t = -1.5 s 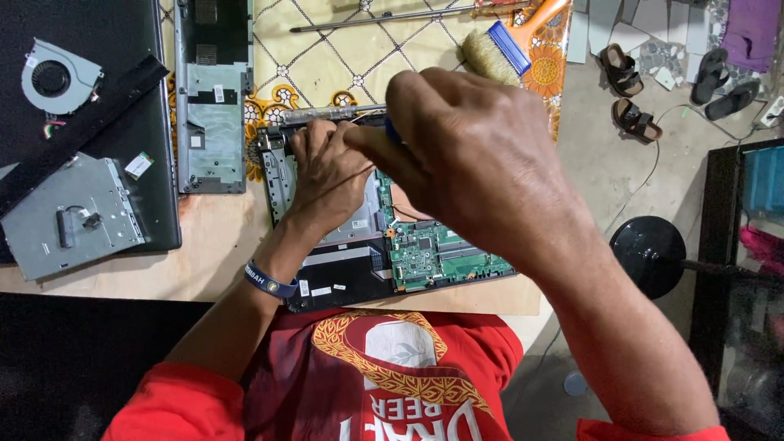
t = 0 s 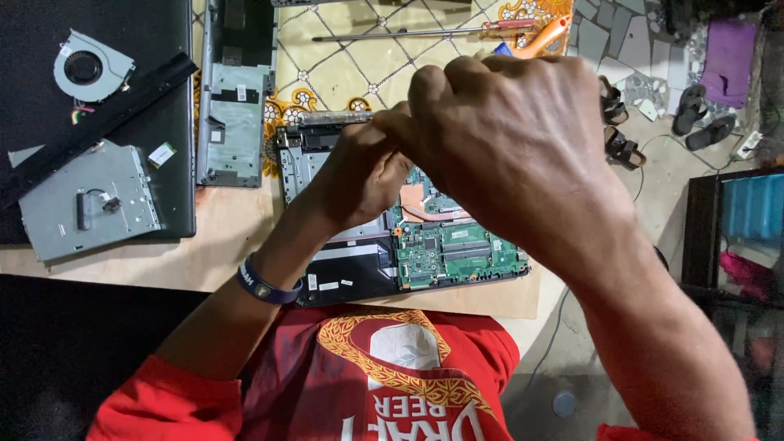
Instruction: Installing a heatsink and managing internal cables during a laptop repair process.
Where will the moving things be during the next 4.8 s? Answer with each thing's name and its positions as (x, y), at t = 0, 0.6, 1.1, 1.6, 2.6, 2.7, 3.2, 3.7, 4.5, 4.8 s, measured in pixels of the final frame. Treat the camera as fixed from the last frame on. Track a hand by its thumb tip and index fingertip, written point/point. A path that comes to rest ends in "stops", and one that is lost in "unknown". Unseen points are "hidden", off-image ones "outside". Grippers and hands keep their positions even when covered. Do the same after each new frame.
left hand: (412, 148)/(418, 145) (402, 166)/(406, 174) (415, 155)/(421, 115) (379, 152)/(370, 161) (375, 162)/(378, 128) (353, 191)/(367, 173) (375, 211)/(370, 206) (369, 206)/(366, 200) (382, 201)/(389, 178) (388, 201)/(379, 200)
right hand: (362, 127)/(461, 132) (360, 137)/(449, 127) (373, 124)/(432, 122) (379, 151)/(386, 128) (384, 137)/(390, 135) (383, 131)/(384, 134) (338, 145)/(333, 89) (344, 136)/(372, 164) (413, 122)/(424, 132) (396, 127)/(382, 110)

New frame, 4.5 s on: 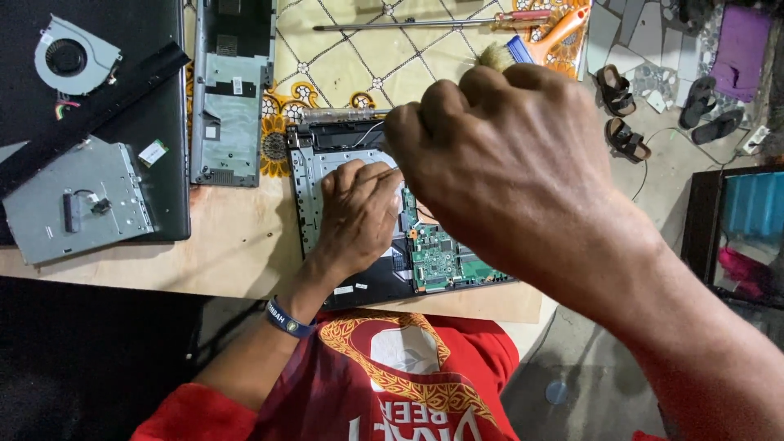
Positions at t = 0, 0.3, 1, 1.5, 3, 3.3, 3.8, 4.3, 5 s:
black screwdriver with blue cap: hidden hidden hidden hidden (581, 202) (556, 213) stops
left hand: (391, 199)/(399, 175) (396, 198)/(388, 198) (388, 202)/(397, 177) (396, 177)/(402, 170) (396, 186)/(403, 177) (391, 189)/(398, 192) (394, 186)/(399, 185) (395, 185)/(398, 179) (222, 208)/(227, 205)
right hand: (436, 124)/(448, 136) (417, 130)/(403, 111) (398, 164)/(487, 170) (416, 135)/(464, 131) (640, 229)/(627, 225) (612, 238)/(594, 230) (608, 240)/(590, 237) (609, 241)/(592, 237) (602, 246)/(588, 240)

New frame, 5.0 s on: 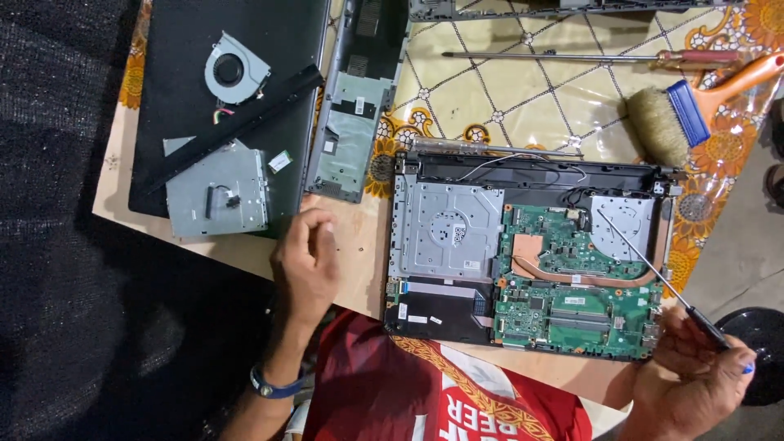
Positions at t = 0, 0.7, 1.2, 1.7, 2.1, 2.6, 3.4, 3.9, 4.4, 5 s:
black screwdriver with blue cap: (677, 295) (680, 295) (679, 294) (682, 297) (682, 297) (719, 347) (701, 300) (766, 384) outside outside
left hand: (327, 225)/(332, 224) (321, 148)/(326, 146) (316, 144)/(327, 148) (325, 124)/(326, 121) (350, 189)/(348, 189) (467, 279)/(466, 269) (519, 297)/(515, 286) (677, 281)/(696, 286) (671, 283)/(694, 286) (682, 287)/(699, 288)
right hand: (743, 356)/(721, 338) (746, 355)/(723, 339) (744, 354)/(724, 338) (748, 356)/(727, 340) (755, 358)/(725, 343) outside/(757, 402) (742, 385)/(725, 364) outside outside outside

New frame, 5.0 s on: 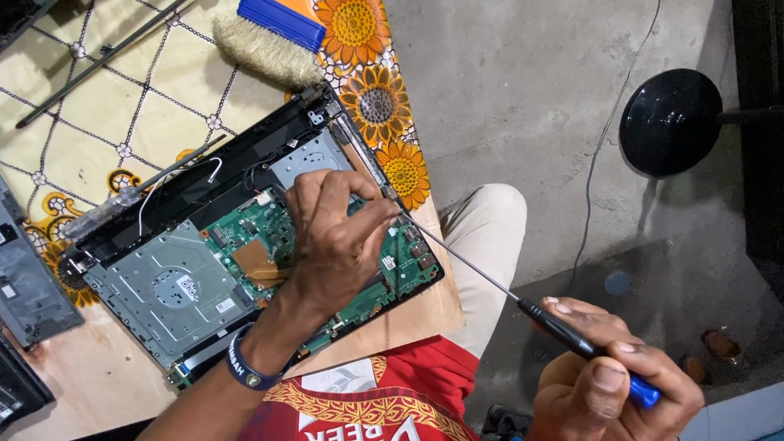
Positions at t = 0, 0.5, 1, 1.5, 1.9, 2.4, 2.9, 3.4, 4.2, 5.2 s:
black screwdriver with blue cap: (517, 299) (513, 307) (512, 305) (510, 301) (517, 304) (529, 305) (528, 307) (511, 302) (493, 292) hidden
left hand: (392, 211)/(395, 207) (386, 215)/(391, 206) (387, 214)/(389, 209) (389, 213)/(388, 211) (386, 204)/(385, 202) (390, 205)/(389, 207) (388, 209)/(384, 212) (385, 207)/(384, 207) (387, 207)/(382, 204) (423, 296)/(434, 282)
right hand: (611, 364)/(626, 354) (612, 385)/(631, 371) (609, 383)/(626, 367) (600, 369)/(614, 360) (612, 387)/(626, 369) (625, 383)/(636, 370) (633, 389)/(644, 369) (610, 385)/(629, 365) (581, 360)/(584, 343) (464, 363)/(372, 339)

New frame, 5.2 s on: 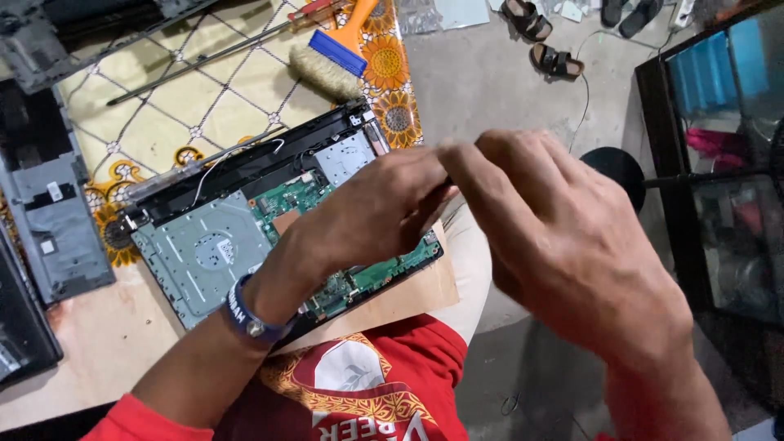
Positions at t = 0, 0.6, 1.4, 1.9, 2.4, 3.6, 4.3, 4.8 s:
black screwdriver with blue cap: hidden hidden hidden (448, 184) hidden hidden (443, 181) (543, 194)
left hand: (455, 189)/(460, 186) (464, 203)/(475, 170) (444, 204)/(463, 181) (454, 211)/(469, 191) (464, 203)/(463, 201) (445, 195)/(465, 169) (449, 194)/(454, 183) (275, 278)/(275, 249)
right hand: (493, 183)/(456, 143) (421, 162)/(494, 182) (470, 175)/(434, 130) (470, 179)/(444, 165) (472, 178)/(452, 162) (443, 159)/(458, 154) (458, 173)/(475, 155) (652, 196)/(640, 186)

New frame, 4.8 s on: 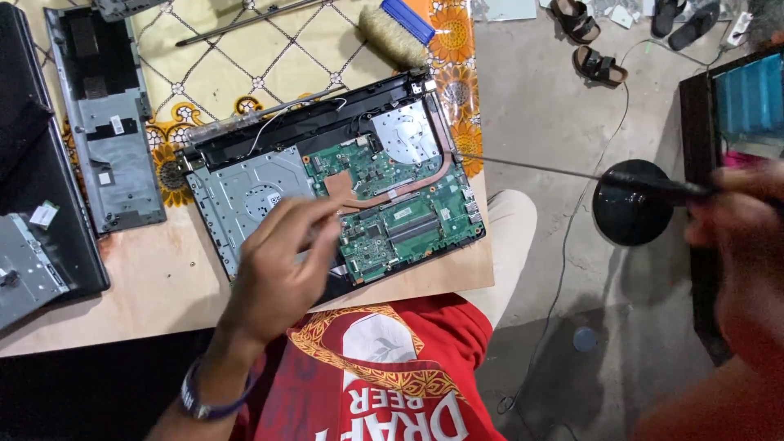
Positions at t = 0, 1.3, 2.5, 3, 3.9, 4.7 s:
black screwdriver with blue cap: (612, 179) (480, 203) (469, 199) (475, 194) (473, 195) (464, 204)
left hand: (339, 229)/(343, 200) (340, 293)/(346, 271) (340, 295)/(325, 264) (246, 284)/(244, 273) (312, 233)/(294, 210) (316, 226)/(300, 211)
right hand: (741, 187)/(722, 179) (476, 275)/(467, 252) stops

